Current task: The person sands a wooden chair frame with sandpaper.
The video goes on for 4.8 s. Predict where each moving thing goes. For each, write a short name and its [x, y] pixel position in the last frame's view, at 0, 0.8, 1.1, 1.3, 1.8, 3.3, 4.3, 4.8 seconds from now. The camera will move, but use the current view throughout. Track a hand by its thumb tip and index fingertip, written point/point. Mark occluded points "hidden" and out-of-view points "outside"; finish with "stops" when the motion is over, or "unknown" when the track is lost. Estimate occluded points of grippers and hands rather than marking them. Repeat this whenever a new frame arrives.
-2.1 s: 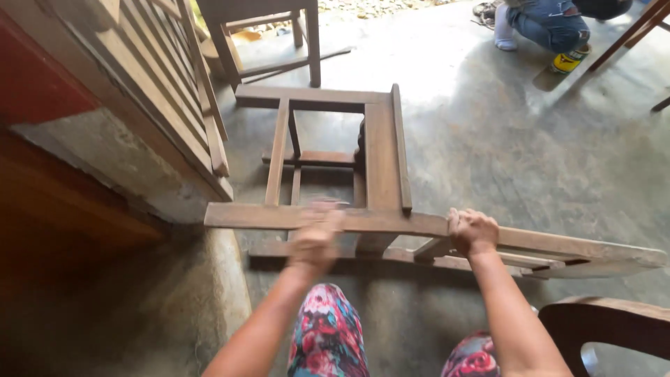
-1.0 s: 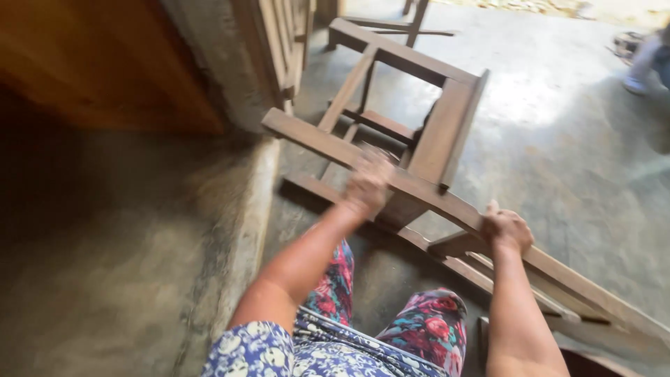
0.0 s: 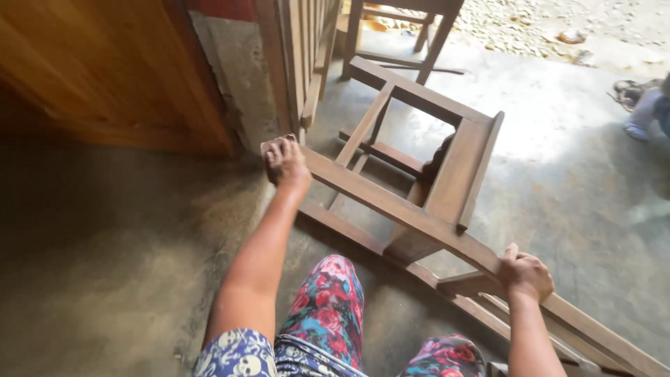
wooden chair frame: [445, 199] [439, 193] [434, 193] [429, 194] [428, 191] [434, 193] stops
brown sandpaper piece: [278, 149] [424, 214] [286, 152] [372, 190] [332, 166] [327, 160] [427, 222] [440, 231]
left hand: [303, 159]/[298, 140] [423, 222]/[433, 210] [308, 165]/[309, 156] [377, 199]/[381, 185] [318, 163]/[319, 161] [336, 184]/[340, 161] [426, 241]/[436, 220] [439, 252]/[452, 233]
right hand: [512, 247]/[503, 262] [504, 246]/[499, 257] [501, 242]/[497, 250] [498, 241]/[493, 250] [496, 240]/[491, 249] [507, 243]/[499, 256] [506, 243]/[495, 257] [508, 249]/[502, 259]

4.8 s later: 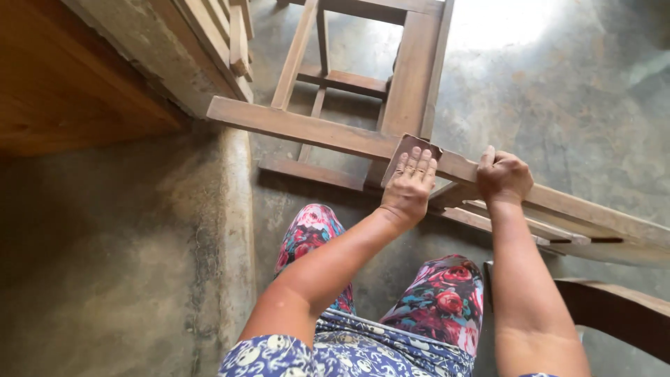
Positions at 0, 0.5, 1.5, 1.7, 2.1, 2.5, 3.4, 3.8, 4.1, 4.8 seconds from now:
wooden chair frame: [405, 117] [398, 128] [404, 125] [408, 120] [408, 122] [407, 127] [412, 129] [418, 127] [419, 121] [418, 120]
brown sandpaper piece: [414, 158] [478, 182] [489, 166] [478, 156] [403, 156] [470, 181] [480, 231] [464, 226] [533, 183] [471, 157]
left hand: [418, 181]/[426, 157] [487, 199]/[494, 177] [489, 179]/[496, 168] [490, 177]/[488, 157] [393, 177]/[405, 159] [470, 205]/[476, 182] [474, 241]/[480, 234] [467, 206]/[468, 210] [388, 121]/[376, 120] [382, 127]/[364, 135]
right hand: [493, 156]/[490, 169] [603, 195]/[592, 215] [612, 197]/[601, 216] [614, 199]/[602, 217] [612, 195]/[598, 212] [615, 197]/[598, 214] [593, 200]/[577, 185] [482, 223]/[474, 205] [507, 187]/[518, 167] [455, 186]/[460, 155]

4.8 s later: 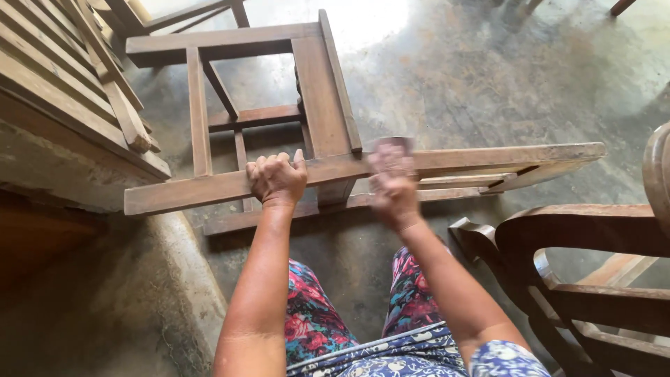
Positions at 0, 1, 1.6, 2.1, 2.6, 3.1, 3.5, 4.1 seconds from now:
wooden chair frame: [331, 136] [322, 129] [317, 125] [316, 118] [319, 117] stops
brown sandpaper piece: [390, 152] [397, 149] [414, 140] [440, 145] [521, 139] [560, 137] [527, 138] [595, 135]
left hand: [300, 154]/[287, 167] [331, 145]/[307, 157] [320, 144]/[298, 146] [321, 142]/[300, 145] [321, 131]/[302, 142] [320, 134]/[301, 145] [323, 139]/[302, 144] [324, 140]/[304, 144]
right hand: [388, 182]/[380, 153] [378, 178]/[378, 154] [407, 175]/[400, 157] [434, 172]/[428, 149] [511, 154]/[513, 138] [539, 142]/[540, 139] [512, 149]/[523, 134] [571, 132]/[576, 128]

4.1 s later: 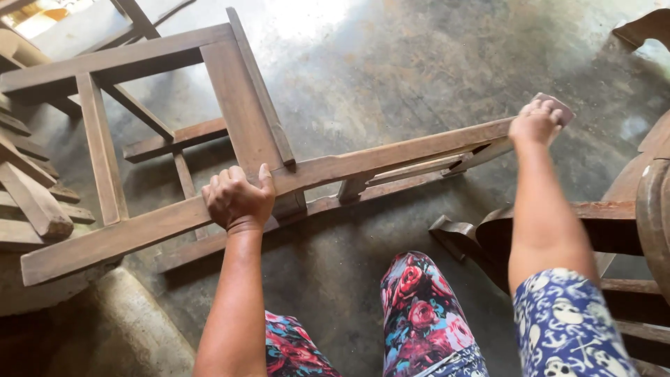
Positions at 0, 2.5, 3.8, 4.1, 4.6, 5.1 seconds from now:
brown sandpaper piece: [553, 109] [540, 120] [336, 157] [450, 130] [415, 132] [321, 177]
left hand: [267, 174]/[244, 183] [259, 170]/[238, 178] [261, 166]/[242, 175] [261, 167]/[243, 175] [240, 171]/[228, 181] [186, 185]/[188, 200]
right hand: [528, 110]/[532, 104] [518, 119]/[541, 121] [334, 178]/[331, 152] [425, 153]/[419, 139] [404, 167]/[394, 154] [316, 207]/[307, 186]

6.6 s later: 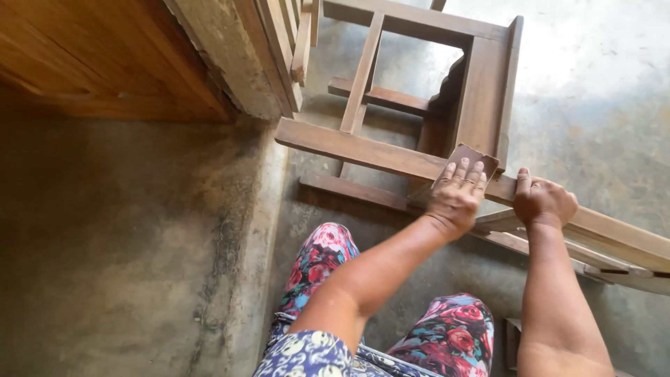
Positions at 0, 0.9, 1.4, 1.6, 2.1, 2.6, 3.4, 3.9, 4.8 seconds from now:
wooden chair frame: [478, 131] [471, 136] [474, 139] [474, 138] [474, 133] [481, 152] [488, 151] [487, 150] [487, 145]
brown sandpaper piece: [468, 169] [289, 112] [302, 111] [350, 122] [287, 97] [306, 161] [363, 70] [350, 37] [459, 116]
left hand: [467, 190]/[477, 167] [311, 129]/[306, 110] [317, 125]/[320, 126] [357, 139]/[353, 119] [303, 102]/[303, 98] [305, 164]/[303, 156] [381, 94]/[381, 69] [366, 63]/[366, 37] [483, 130]/[464, 111]
right hand: [527, 167]/[526, 191] [523, 162]/[518, 187] [522, 162]/[519, 185] [522, 163]/[517, 189] [523, 158]/[520, 180] [525, 147]/[529, 170] [516, 144]/[518, 177] [517, 140]/[520, 175] [505, 153]/[515, 177]

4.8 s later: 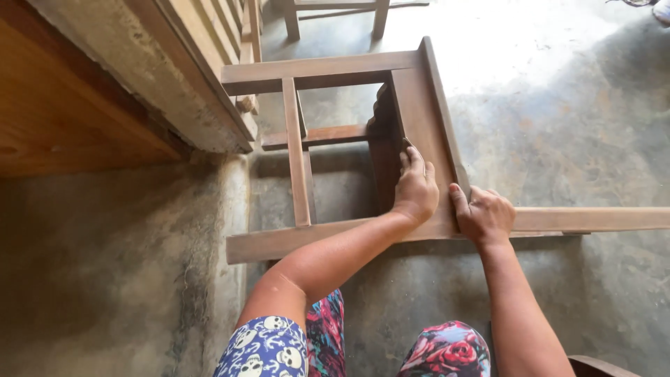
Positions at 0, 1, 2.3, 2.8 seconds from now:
brown sandpaper piece: [407, 150] [408, 133] [288, 183] [324, 235]
left hand: [430, 162]/[412, 143] [427, 145]/[414, 122] [303, 204]/[301, 182] [302, 230]/[322, 213]

